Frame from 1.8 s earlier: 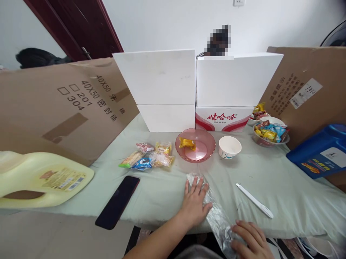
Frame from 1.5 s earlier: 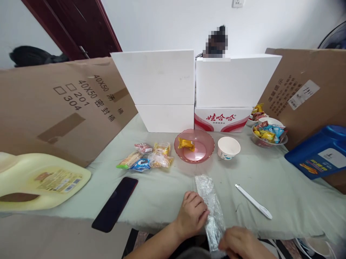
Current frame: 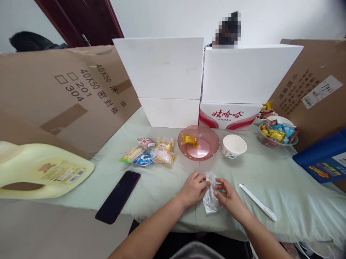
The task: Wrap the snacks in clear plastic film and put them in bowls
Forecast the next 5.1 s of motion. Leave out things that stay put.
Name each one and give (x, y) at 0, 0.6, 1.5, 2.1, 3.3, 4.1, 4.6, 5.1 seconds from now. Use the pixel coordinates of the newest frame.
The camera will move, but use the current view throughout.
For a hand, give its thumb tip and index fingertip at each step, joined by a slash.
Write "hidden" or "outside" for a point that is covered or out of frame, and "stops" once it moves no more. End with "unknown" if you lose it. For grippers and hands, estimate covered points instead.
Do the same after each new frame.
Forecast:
clear plastic film sheet: (211, 193) (215, 199) (214, 200) (209, 190) (233, 144) hidden hidden hidden
clear plastic film sheet: (163, 156) (163, 156) (163, 156) (163, 156) (163, 156) (163, 156) (189, 177) (202, 190)
yellow snack packet: (164, 157) (164, 157) (164, 157) (164, 157) (164, 157) (164, 157) (190, 177) (202, 190)
white utility knife: (258, 202) (258, 202) (258, 202) (258, 202) (258, 202) (258, 202) (254, 201) (251, 200)
left hand: (206, 187)/(211, 185) (212, 199)/(217, 189) (209, 195)/(214, 191) (204, 188)/(211, 183) (200, 183)/(207, 179) (165, 157)/(164, 148) (183, 182)/(189, 173) (200, 198)/(193, 184)
right hand: (216, 191)/(215, 181) (220, 228)/(210, 215) (217, 221)/(209, 220) (211, 180)/(211, 182) (234, 145)/(232, 144) (238, 152)/(238, 149) (254, 203)/(251, 196) (211, 201)/(202, 194)

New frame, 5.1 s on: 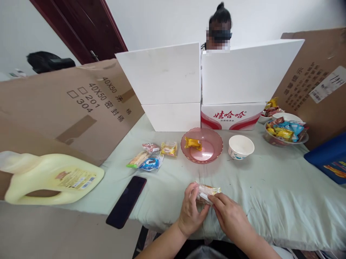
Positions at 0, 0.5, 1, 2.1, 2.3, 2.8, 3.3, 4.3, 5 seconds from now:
clear plastic film sheet: (207, 194) (209, 196) (203, 194) (200, 192) (201, 196) (196, 193) (198, 199) stops
yellow snack packet: (208, 194) (211, 195) (208, 193) (200, 176) (196, 177) (198, 151) stops
white utility knife: (260, 204) (256, 203) (266, 209) stops
left hand: (205, 202)/(197, 188) (200, 196)/(199, 186) (171, 199)/(172, 202) (196, 182)/(204, 175) (193, 178)/(196, 172) (182, 150)/(182, 143) (202, 211)/(201, 184) (165, 230)/(172, 231) (167, 195)/(167, 182)
right hand: (217, 205)/(207, 198) (252, 202)/(250, 194) (227, 213)/(224, 215) (219, 198)/(218, 188) (220, 200)/(218, 191) (220, 199)/(218, 191) (227, 201)/(228, 203) (236, 236)/(220, 223) (227, 198)/(224, 189)

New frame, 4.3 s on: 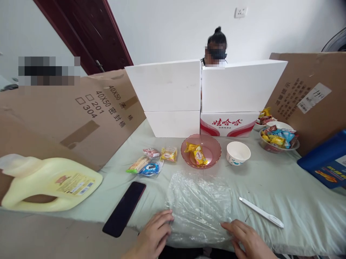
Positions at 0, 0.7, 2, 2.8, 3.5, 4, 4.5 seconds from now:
clear plastic film sheet: (199, 208) (197, 208) (198, 210) (200, 203) (199, 198) (203, 211) (211, 219)
left hand: (164, 236)/(172, 238) (167, 201)/(167, 187) (176, 210)/(176, 190) (169, 200)/(172, 201) (195, 206)/(194, 188) (197, 217)/(198, 206) outside/(221, 239)
right hand: (236, 241)/(220, 228) (226, 203)/(223, 194) (219, 218)/(221, 192) (231, 206)/(228, 206) (205, 212)/(202, 192) (235, 239)/(223, 219) (225, 239)/(218, 240)

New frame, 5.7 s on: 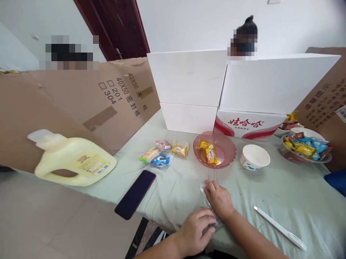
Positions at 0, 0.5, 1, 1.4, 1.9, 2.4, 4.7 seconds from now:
clear plastic film sheet: (210, 205) (215, 203) (215, 211) (218, 211) (213, 202) (217, 202) hidden
clear plastic film sheet: (180, 149) (180, 149) (180, 149) (180, 149) (180, 149) (180, 149) (212, 194)
golden yellow snack packet: (180, 150) (180, 150) (180, 150) (180, 150) (180, 150) (180, 150) (210, 199)
white utility knife: (280, 228) (280, 228) (280, 228) (280, 228) (280, 228) (280, 228) (266, 218)
left hand: (212, 228)/(217, 222) (208, 201)/(209, 202) (211, 206)/(214, 198) (213, 215)/(220, 205) (205, 202)/(214, 190) (211, 208)/(213, 198) (217, 210)/(208, 191)
right hand: (206, 188)/(204, 183) (220, 184)/(218, 181) (223, 240)/(214, 222) (223, 230)/(214, 228) (218, 195)/(217, 197) (226, 191)/(224, 189) (260, 215)/(251, 206)

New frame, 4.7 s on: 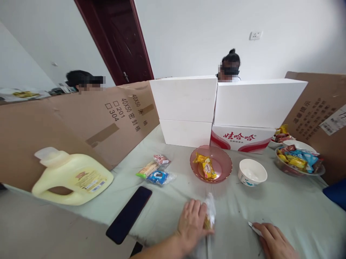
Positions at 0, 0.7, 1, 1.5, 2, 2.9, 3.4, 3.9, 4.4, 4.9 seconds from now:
clear plastic film sheet: (209, 212) (201, 218) (206, 224) (205, 224) (202, 219) (198, 230) (203, 229) (200, 232) (187, 232) (206, 231)
golden yellow snack packet: (208, 218) (200, 216) (202, 222) (204, 225) (197, 219) (195, 217) (226, 172) (216, 162) stops
white utility knife: (266, 238) (240, 243) (264, 240) (268, 238) stops
left hand: (215, 231)/(205, 208) (196, 239)/(203, 230) (192, 227)/(194, 214) (188, 213)/(192, 217) (175, 198)/(175, 198) (190, 210)/(196, 211) (196, 213)/(199, 212) (196, 214)/(197, 199) (166, 212)/(167, 216) (189, 221)/(193, 217)
right hand: (261, 236)/(251, 225) (215, 236)/(202, 231) (252, 231)/(241, 224) (222, 238)/(218, 230) (238, 215)/(236, 208) (204, 228)/(196, 216) (227, 181)/(229, 166) (205, 230)/(204, 206) outside/(216, 244) (241, 255)/(232, 248)

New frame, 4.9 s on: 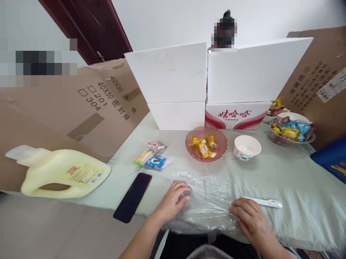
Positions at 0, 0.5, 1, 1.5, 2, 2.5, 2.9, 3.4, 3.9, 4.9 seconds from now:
clear plastic film sheet: (205, 203) (204, 205) (205, 206) (208, 199) (208, 195) (208, 198) (205, 198) (207, 200) (208, 191) (206, 189)
left hand: (189, 196)/(192, 193) (164, 220)/(174, 219) (167, 205)/(171, 206) (178, 184)/(179, 184) (180, 181)/(178, 177) (206, 214)/(207, 185) (202, 219)/(201, 185) (172, 214)/(180, 217) (179, 180)/(182, 177) (202, 200)/(198, 178)
right hand: (236, 217)/(229, 212) (241, 221)/(234, 207) (239, 217)/(232, 214) (239, 201)/(240, 188) (238, 197)/(236, 190) (237, 197)/(234, 189) (210, 208)/(209, 185) (237, 230)/(231, 219) (236, 192)/(234, 190) (210, 211)/(213, 183)

